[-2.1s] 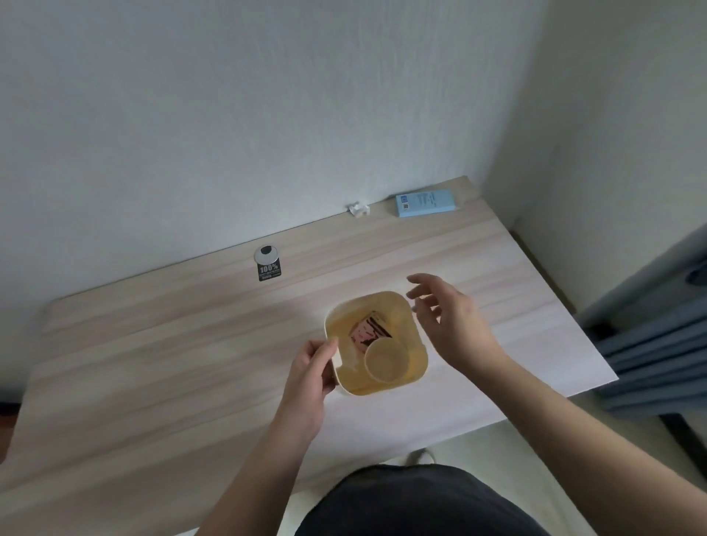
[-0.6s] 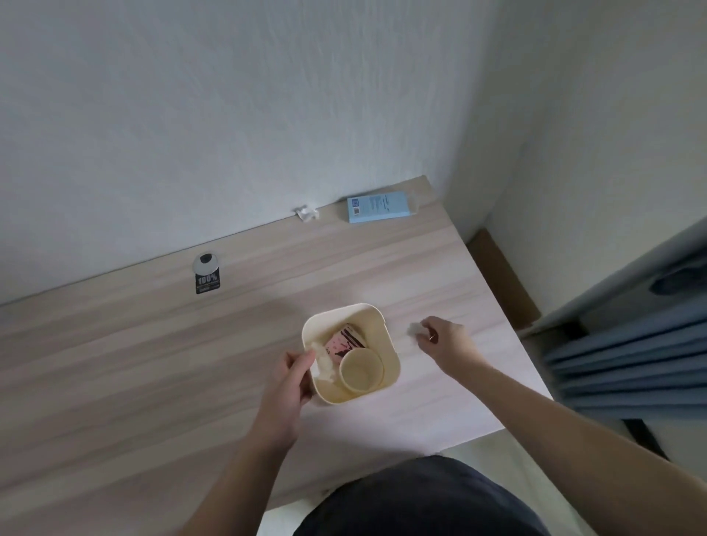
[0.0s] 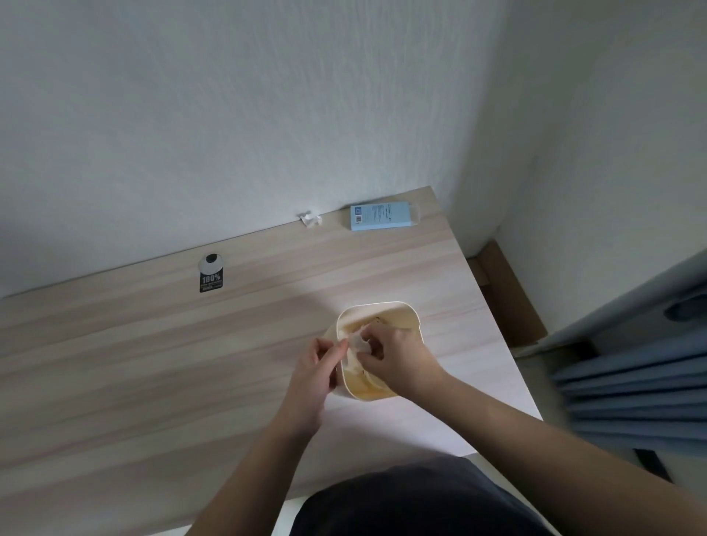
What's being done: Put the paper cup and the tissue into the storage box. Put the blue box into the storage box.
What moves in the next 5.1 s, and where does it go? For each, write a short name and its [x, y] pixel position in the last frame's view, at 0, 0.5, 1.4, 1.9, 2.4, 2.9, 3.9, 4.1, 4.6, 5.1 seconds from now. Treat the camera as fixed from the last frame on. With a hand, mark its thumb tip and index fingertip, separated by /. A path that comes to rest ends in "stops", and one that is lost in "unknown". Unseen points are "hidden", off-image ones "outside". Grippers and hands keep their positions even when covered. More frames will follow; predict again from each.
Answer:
cream plastic storage box: [378, 349] [356, 341] [263, 276] [252, 264] [262, 253] [273, 252] [303, 257] [311, 260] [335, 298] [346, 325]
light blue carton: [381, 216] [381, 216] [381, 216] [381, 216] [381, 216] [381, 216] [392, 225] [397, 209] [338, 295] [335, 349]
crumpled white tissue: [310, 219] [310, 219] [310, 219] [313, 221] [282, 200] hidden hidden hidden hidden hidden
small white tissue wad: [358, 341] [346, 331] [252, 272] [241, 258] [252, 250] hidden hidden hidden hidden hidden
left hand: [345, 342]/[342, 354] [323, 338]/[321, 349] [228, 277]/[227, 294] [221, 266]/[217, 280] [232, 256]/[228, 271] [245, 254]/[241, 270] [269, 259]/[268, 270] [277, 261]/[277, 273] [300, 295]/[298, 307] [303, 327]/[300, 343]
right hand: [361, 349]/[361, 341] [363, 325]/[356, 319] [306, 229]/[308, 216] [311, 243]/[308, 222] [287, 201]/[284, 201] [280, 225]/[268, 222] [400, 244]/[409, 219] [398, 229]/[414, 207] [351, 315]/[341, 277] [339, 305]/[332, 293]

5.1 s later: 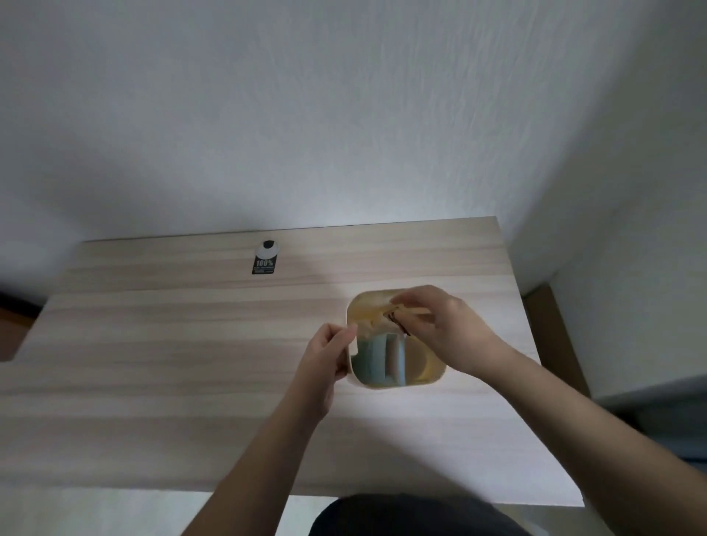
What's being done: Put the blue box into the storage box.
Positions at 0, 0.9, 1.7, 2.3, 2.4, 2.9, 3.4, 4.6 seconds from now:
cream plastic storage box: [395, 338] [386, 383] [291, 480] outside outside outside outside outside
light blue carton: [381, 359] [371, 401] [268, 494] outside outside outside outside outside
left hand: [354, 330]/[347, 345] [348, 374]/[338, 382] [238, 439]/[264, 430] outside outside outside outside outside
right hand: [398, 317]/[392, 303] [381, 395]/[385, 373] [352, 441]/[352, 396] outside/[392, 508] outside/[386, 530] outside outside outside

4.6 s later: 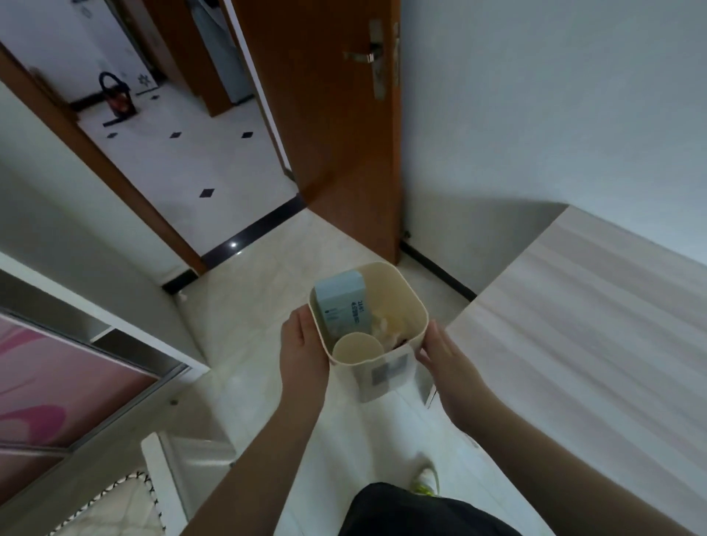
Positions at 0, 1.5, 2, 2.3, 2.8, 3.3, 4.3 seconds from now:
cream plastic storage box: [369, 325] [378, 174] [486, 183] [544, 194] [581, 203] [595, 202] [635, 201]
light blue carton: [342, 303] [375, 160] [486, 168] [545, 179] [588, 187] [599, 186] [635, 186]
left hand: [308, 313]/[324, 322] [348, 167]/[362, 160] [456, 166]/[470, 180] [515, 174]/[527, 192] [563, 172]/[567, 194] [573, 177]/[580, 188] [604, 173]/[613, 191]
right hand: [424, 324]/[402, 319] [399, 171]/[394, 168] [517, 189]/[509, 176] [578, 207]/[572, 192] [614, 220]/[610, 213] [632, 228]/[624, 227] [654, 239]/[650, 230]

